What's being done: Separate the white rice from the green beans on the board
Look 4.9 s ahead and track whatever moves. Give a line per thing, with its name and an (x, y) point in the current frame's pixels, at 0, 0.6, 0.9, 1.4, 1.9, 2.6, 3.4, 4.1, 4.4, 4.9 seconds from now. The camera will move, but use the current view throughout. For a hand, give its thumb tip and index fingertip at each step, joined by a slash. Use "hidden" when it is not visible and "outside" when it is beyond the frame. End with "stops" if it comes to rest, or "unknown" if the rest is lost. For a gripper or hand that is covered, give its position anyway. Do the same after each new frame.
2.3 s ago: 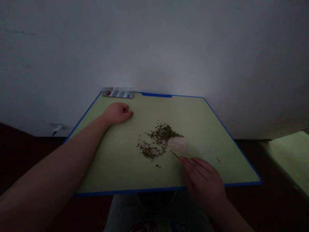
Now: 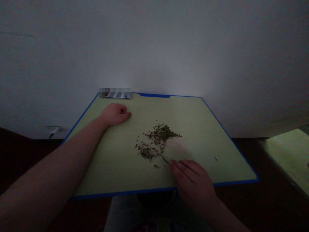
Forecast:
clear plastic protractor: (167, 161) (167, 159) (168, 163) (168, 157) (166, 164) (157, 169) (161, 180) (159, 173) (154, 169) (165, 164)
right hand: (180, 173)/(168, 165) (181, 169)/(167, 161) (183, 173)/(170, 165) (180, 167)/(168, 159) (180, 173)/(168, 166) (168, 168)/(157, 168) (168, 174)/(157, 174) (174, 185)/(160, 179) (164, 185)/(152, 177) (180, 181)/(165, 170)

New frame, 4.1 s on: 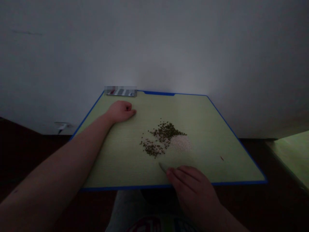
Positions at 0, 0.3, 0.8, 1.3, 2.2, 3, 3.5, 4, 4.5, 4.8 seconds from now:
clear plastic protractor: (164, 169) (159, 165) (170, 161) (175, 163) (172, 160) (174, 160) (173, 159) (170, 157) (171, 165) (169, 164)
right hand: (179, 182)/(165, 175) (169, 182)/(157, 173) (185, 178)/(170, 167) (191, 178)/(176, 169) (187, 175)/(174, 166) (189, 171)/(175, 164) (188, 170)/(175, 163) (185, 165)/(172, 159) (189, 176)/(173, 169) (182, 173)/(169, 166)

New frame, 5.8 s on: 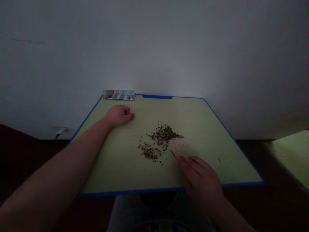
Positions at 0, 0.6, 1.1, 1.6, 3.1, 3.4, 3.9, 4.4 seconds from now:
clear plastic protractor: (175, 156) (171, 155) (171, 155) (172, 155) (170, 160) stops
right hand: (186, 169)/(176, 159) (182, 166)/(171, 158) (183, 165)/(173, 158) (184, 164)/(172, 157) (184, 168)/(170, 162) (185, 167)/(170, 159) (183, 166)/(170, 162) (183, 168)/(171, 163)

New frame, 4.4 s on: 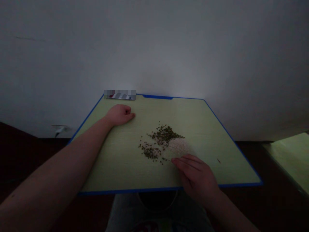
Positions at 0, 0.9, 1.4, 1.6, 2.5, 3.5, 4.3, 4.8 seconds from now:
clear plastic protractor: (169, 160) (166, 164) (165, 165) (165, 163) (157, 167) (160, 180) (171, 179) (174, 183)
right hand: (183, 168)/(171, 163) (180, 170)/(168, 165) (180, 172)/(166, 166) (179, 170)/(165, 164) (170, 168)/(156, 168) (169, 175)/(158, 174) (178, 171)/(169, 171) (182, 177)/(174, 179)

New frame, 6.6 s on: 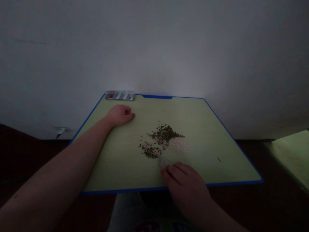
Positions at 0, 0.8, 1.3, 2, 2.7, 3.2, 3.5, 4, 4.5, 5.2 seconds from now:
clear plastic protractor: (163, 164) (165, 161) (172, 156) (171, 155) (168, 154) (167, 156) (167, 156) (168, 162) stops
right hand: (170, 179)/(161, 171) (172, 176)/(162, 168) (179, 169)/(170, 162) (179, 167)/(170, 160) (176, 163)/(167, 159) (177, 165)/(167, 161) (177, 164)/(167, 160) (180, 171)/(169, 166) (177, 165)/(166, 163) (179, 169)/(169, 164)

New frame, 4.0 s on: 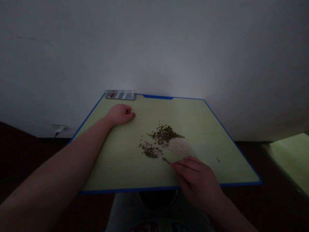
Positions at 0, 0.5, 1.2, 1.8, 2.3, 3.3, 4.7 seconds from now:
clear plastic protractor: (168, 162) (167, 160) (167, 161) (166, 165) (164, 160) (168, 155) (164, 177)
right hand: (180, 171)/(169, 166) (177, 166)/(166, 163) (179, 169)/(169, 164) (179, 171)/(168, 168) (175, 169)/(165, 164) (176, 157)/(168, 155) (171, 171)/(161, 168)

